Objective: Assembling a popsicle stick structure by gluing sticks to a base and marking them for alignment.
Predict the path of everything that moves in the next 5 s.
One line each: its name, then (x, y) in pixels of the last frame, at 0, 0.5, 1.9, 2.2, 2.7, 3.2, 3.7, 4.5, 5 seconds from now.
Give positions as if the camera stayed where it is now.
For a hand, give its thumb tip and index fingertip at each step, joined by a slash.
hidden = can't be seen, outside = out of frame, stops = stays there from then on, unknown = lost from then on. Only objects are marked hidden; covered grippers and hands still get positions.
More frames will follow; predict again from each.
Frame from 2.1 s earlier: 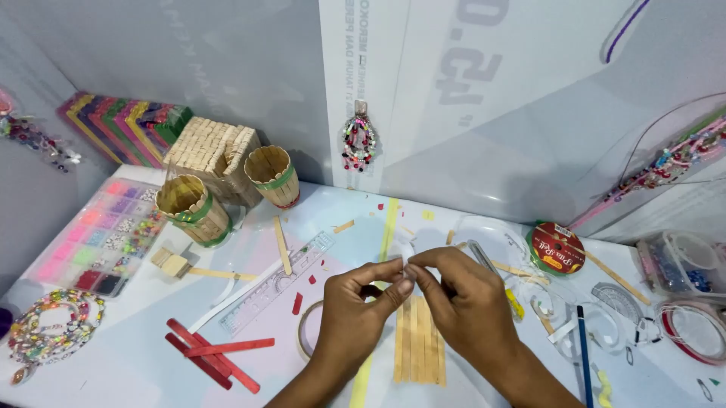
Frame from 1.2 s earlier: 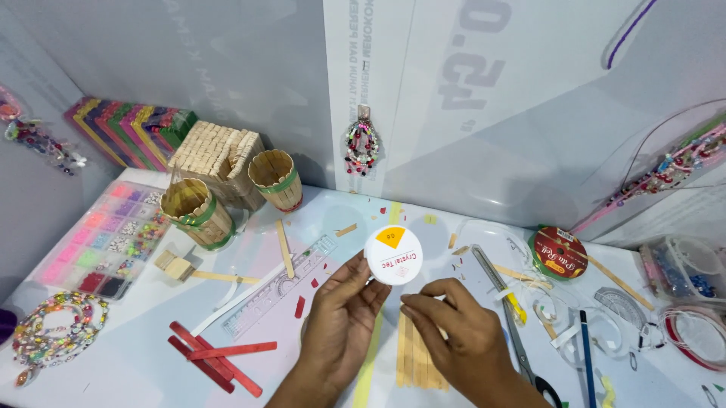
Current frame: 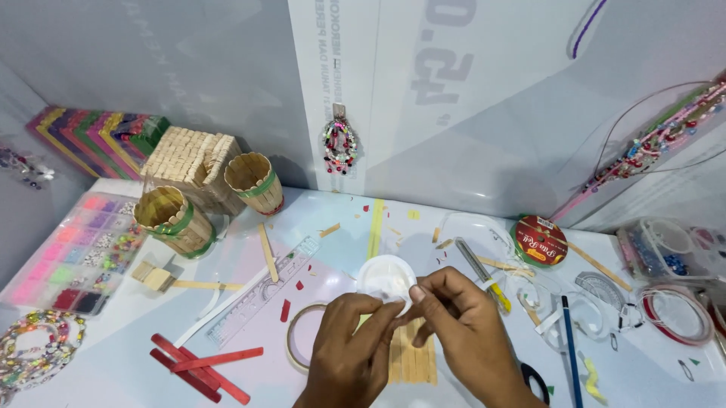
white plastic spool of clear cord: (386, 284) (393, 322) (400, 321) (385, 302) (384, 304) (402, 329) (399, 326) (426, 299) (435, 287)
left hand: (382, 317)/(398, 302) (390, 306)/(380, 249) (392, 296)/(407, 290) (376, 279)/(383, 278) (377, 286)/(375, 281) (403, 305)/(402, 306) (401, 297)/(402, 304) (410, 315)/(422, 310) (410, 331)/(423, 333)
right hand: (414, 292)/(415, 305) (418, 320)/(431, 331) (434, 306)/(426, 313) (431, 319)/(423, 319) (415, 333)/(406, 332) (420, 320)/(415, 325) (419, 325)/(406, 318) (447, 302)/(436, 293) (455, 298)/(444, 292)

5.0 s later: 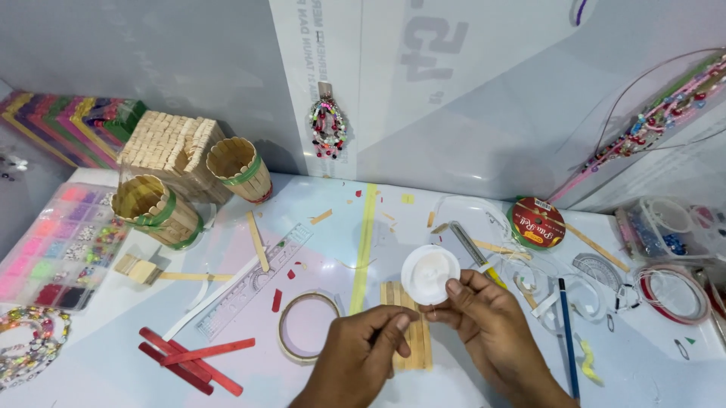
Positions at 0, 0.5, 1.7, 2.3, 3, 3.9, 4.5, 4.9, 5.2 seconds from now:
white plastic spool of clear cord: (431, 274) (435, 278) (367, 275) (379, 296) (410, 320) (375, 271) (379, 278) (381, 280) (389, 288)
left hand: (405, 320)/(418, 321) (433, 343)/(426, 381) (351, 301)/(366, 237) (351, 301)/(383, 266) (402, 338)/(423, 283) (385, 292)/(368, 246) (363, 290)/(379, 249) (369, 292)/(384, 251) (376, 298)/(398, 262)
right hand: (452, 285)/(441, 279) (451, 291)/(446, 303) (405, 326)/(391, 327) (428, 301)/(431, 311) (419, 276)/(425, 287) (394, 315)/(388, 309) (402, 314)/(398, 319) (412, 307)/(408, 309) (413, 295)/(413, 307)

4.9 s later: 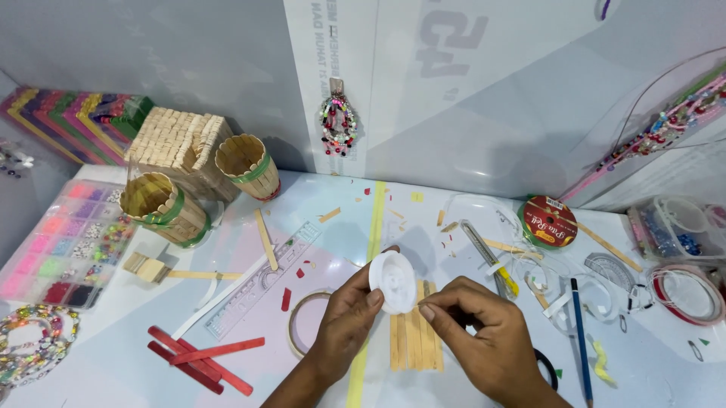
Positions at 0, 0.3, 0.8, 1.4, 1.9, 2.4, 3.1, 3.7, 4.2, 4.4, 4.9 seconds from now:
white plastic spool of clear cord: (392, 282) (401, 290) (407, 291) (429, 299) (420, 314) (419, 316) (420, 314) (448, 308) (430, 315) (425, 315) (423, 317)
left hand: (381, 294)/(394, 252) (388, 301)/(409, 263) (393, 292)/(421, 274) (377, 272)/(386, 245) (355, 266)/(366, 246) (357, 266)/(369, 247) (380, 282)/(385, 248) (391, 339)/(403, 278) stops
right hand: (425, 309)/(420, 312) (425, 297)/(426, 310) (416, 318)/(417, 266) (429, 334)/(428, 270) (420, 346)/(417, 286) (419, 353)/(416, 286) (418, 346)/(415, 285) (451, 339)/(445, 272) (431, 348)/(427, 281) (425, 347)/(421, 284) (422, 349)/(419, 291)

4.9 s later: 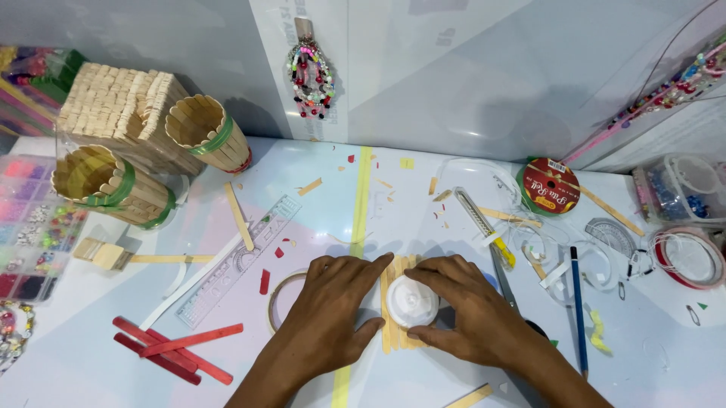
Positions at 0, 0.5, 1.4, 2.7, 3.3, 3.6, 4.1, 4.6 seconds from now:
white plastic spool of clear cord: (413, 300) (411, 300) (438, 279) (410, 300) stops
left hand: (380, 322)/(390, 257) (380, 323)/(390, 258) (382, 320)/(391, 259) (396, 306)/(404, 271) (403, 327)/(423, 280) (398, 327)/(419, 281) (375, 281)/(404, 271) (365, 285)/(381, 268)
right hand: (412, 335)/(408, 273) (411, 335)/(407, 274) (442, 307)/(438, 244) (405, 334)/(403, 272) (408, 337)/(405, 277) stops

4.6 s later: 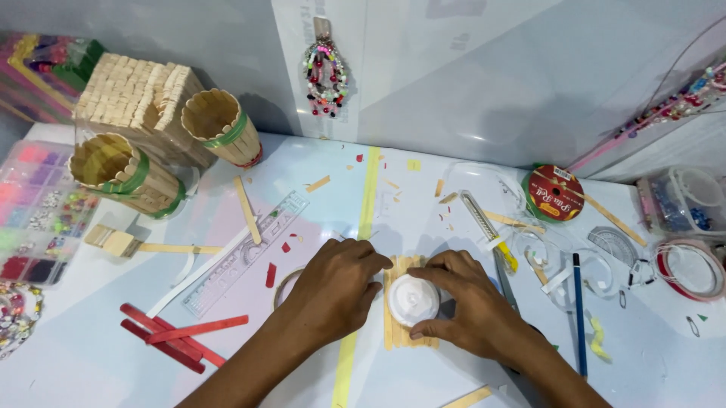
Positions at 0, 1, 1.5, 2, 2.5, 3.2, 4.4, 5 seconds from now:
left hand: (370, 282)/(386, 266) (363, 283)/(378, 259) (385, 301)/(401, 273) (400, 325)/(437, 258) (395, 324)/(433, 259) (405, 331)/(425, 249) (407, 315)/(435, 260) (386, 301)/(408, 302)
right hand: (413, 338)/(410, 272) (411, 335)/(408, 273) (410, 335)/(408, 272) (409, 337)/(408, 276) (409, 338)/(408, 275) (408, 338)/(409, 276) (416, 329)/(415, 280) (501, 272)/(492, 251)

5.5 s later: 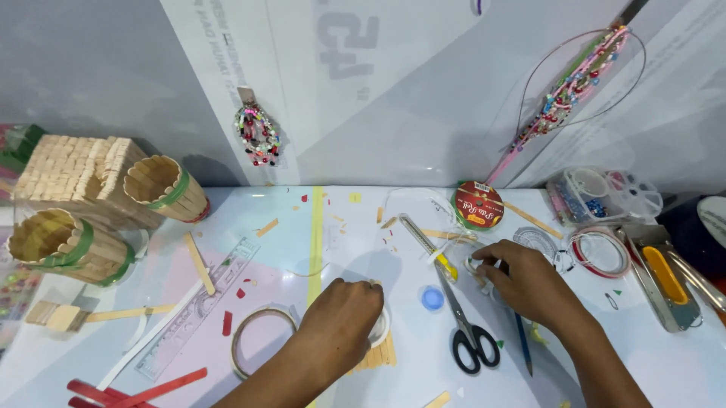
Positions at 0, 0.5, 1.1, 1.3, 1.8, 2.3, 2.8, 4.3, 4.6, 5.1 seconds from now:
blue pencil: (523, 338) (523, 338) (523, 338) (523, 338) (523, 338) (521, 311) (542, 311) outside stops
left hand: (339, 329)/(359, 321) (338, 325)/(360, 319) (341, 328)/(361, 317) (345, 331)/(362, 315) (344, 329)/(363, 314) (337, 324)/(361, 318) (333, 326)/(357, 329) (353, 324)/(366, 330) stops
right hand: (482, 268)/(474, 261) (467, 260)/(457, 251) (474, 296)/(465, 298) (476, 261)/(459, 241) (491, 238)/(486, 245) (500, 308)/(524, 313) (530, 304)/(546, 322) (348, 396)/(344, 373) stops

